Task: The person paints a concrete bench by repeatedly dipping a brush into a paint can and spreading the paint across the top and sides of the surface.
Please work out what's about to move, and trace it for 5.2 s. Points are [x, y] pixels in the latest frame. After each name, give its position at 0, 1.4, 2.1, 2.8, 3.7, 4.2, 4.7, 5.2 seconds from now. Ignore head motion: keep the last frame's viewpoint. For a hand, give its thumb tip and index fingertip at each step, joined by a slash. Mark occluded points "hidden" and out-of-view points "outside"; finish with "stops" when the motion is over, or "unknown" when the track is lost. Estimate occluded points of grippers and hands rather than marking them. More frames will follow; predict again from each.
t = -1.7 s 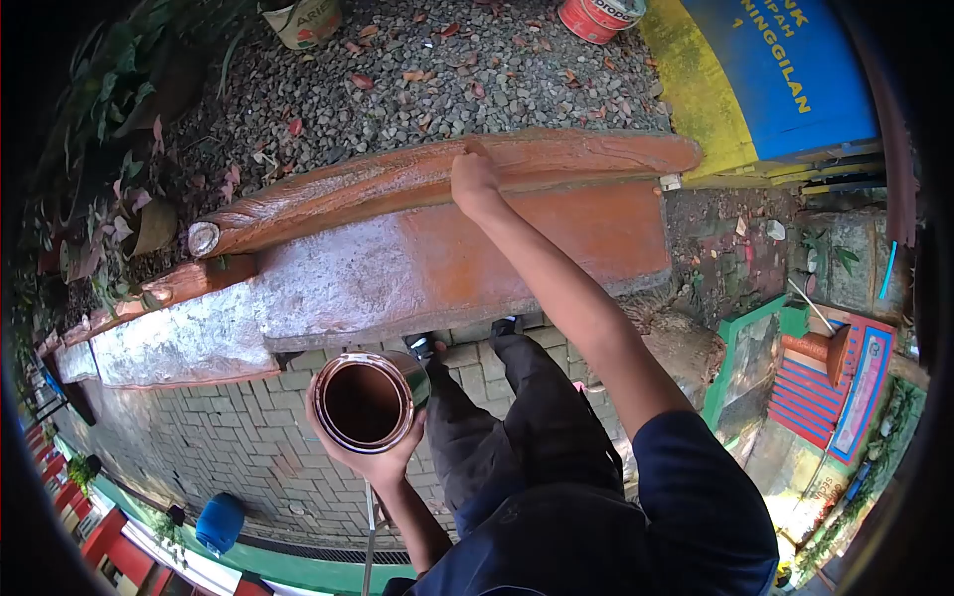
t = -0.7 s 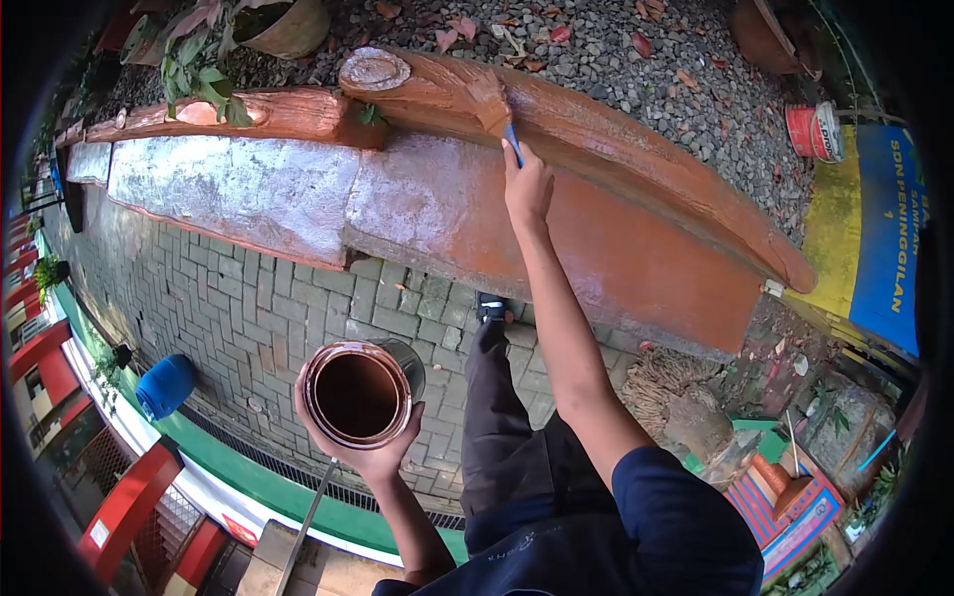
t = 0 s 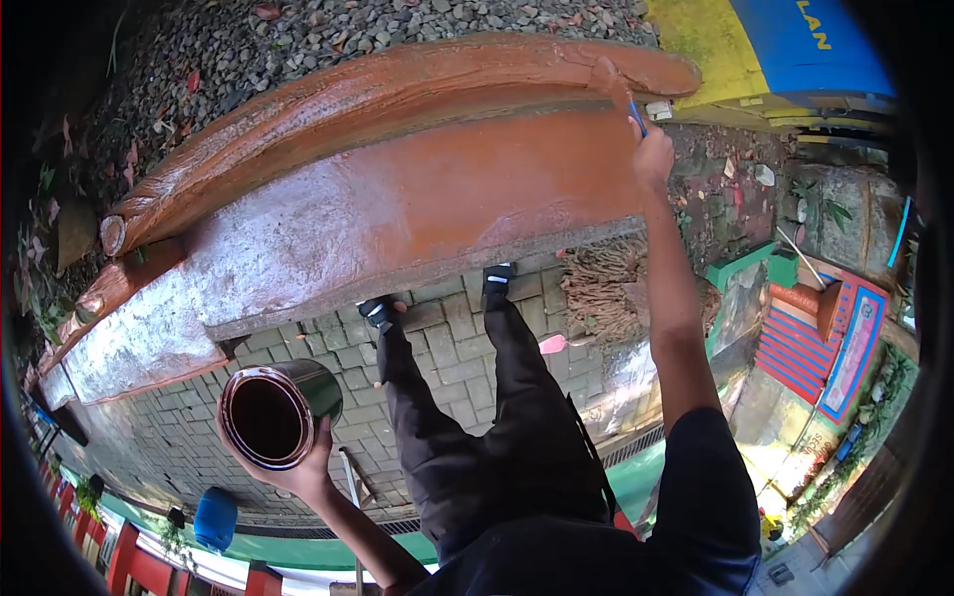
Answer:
green paint can: [280, 411] [162, 487] [157, 477] [143, 452] [255, 372] [315, 388] [148, 519] [89, 503]
blue-handled paintbrush: [625, 98] [154, 250] [258, 189] [190, 217] [642, 111] [506, 88] [239, 181] [101, 294]
left hand: [319, 419]/[219, 409] [194, 505]/[145, 482] [181, 490]/[135, 464] [169, 470]/[120, 439] [280, 383]/[190, 382] [371, 425]/[214, 446] [171, 528]/[126, 539] [101, 507]/[77, 501]
right hand: [632, 119]/[640, 124] [156, 276]/[161, 271] [264, 208]/[285, 205] [189, 247]/[194, 248] [642, 126]/[638, 140] [473, 127]/[471, 130] [223, 226]/[225, 226] [104, 311]/[109, 314]

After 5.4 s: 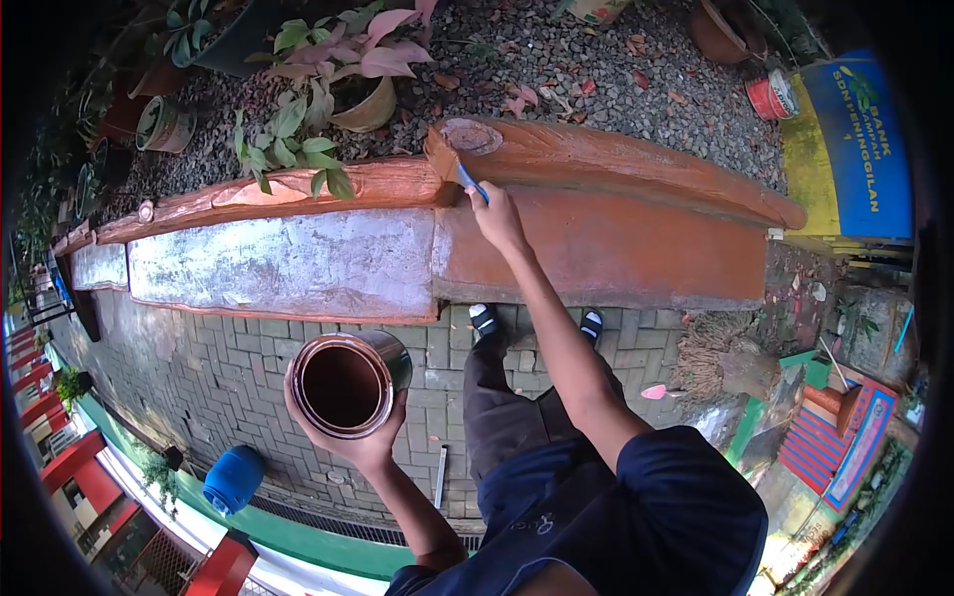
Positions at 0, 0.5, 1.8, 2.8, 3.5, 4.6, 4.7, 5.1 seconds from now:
green paint can: [347, 383] [387, 343] [716, 224] [692, 234] [560, 314] [729, 300] [732, 298] [686, 318]
blue-handled paintbrush: [459, 171] [566, 145] [787, 211] [755, 201] [537, 141] [789, 216] [788, 217] [742, 213]
left hand: [400, 391]/[286, 371] [436, 356]/[323, 325] [731, 236]/[703, 208] [706, 250]/[678, 222] [587, 329]/[515, 315] [737, 315]/[721, 290] [747, 314]/[718, 289] [710, 332]/[664, 327]
right hand: [472, 188]/[475, 197] [569, 151]/[583, 164] [782, 221]/[779, 222] [749, 216]/[746, 216] [520, 154]/[517, 160] [792, 221]/[796, 226] [790, 224]/[792, 229] [730, 222]/[729, 221]

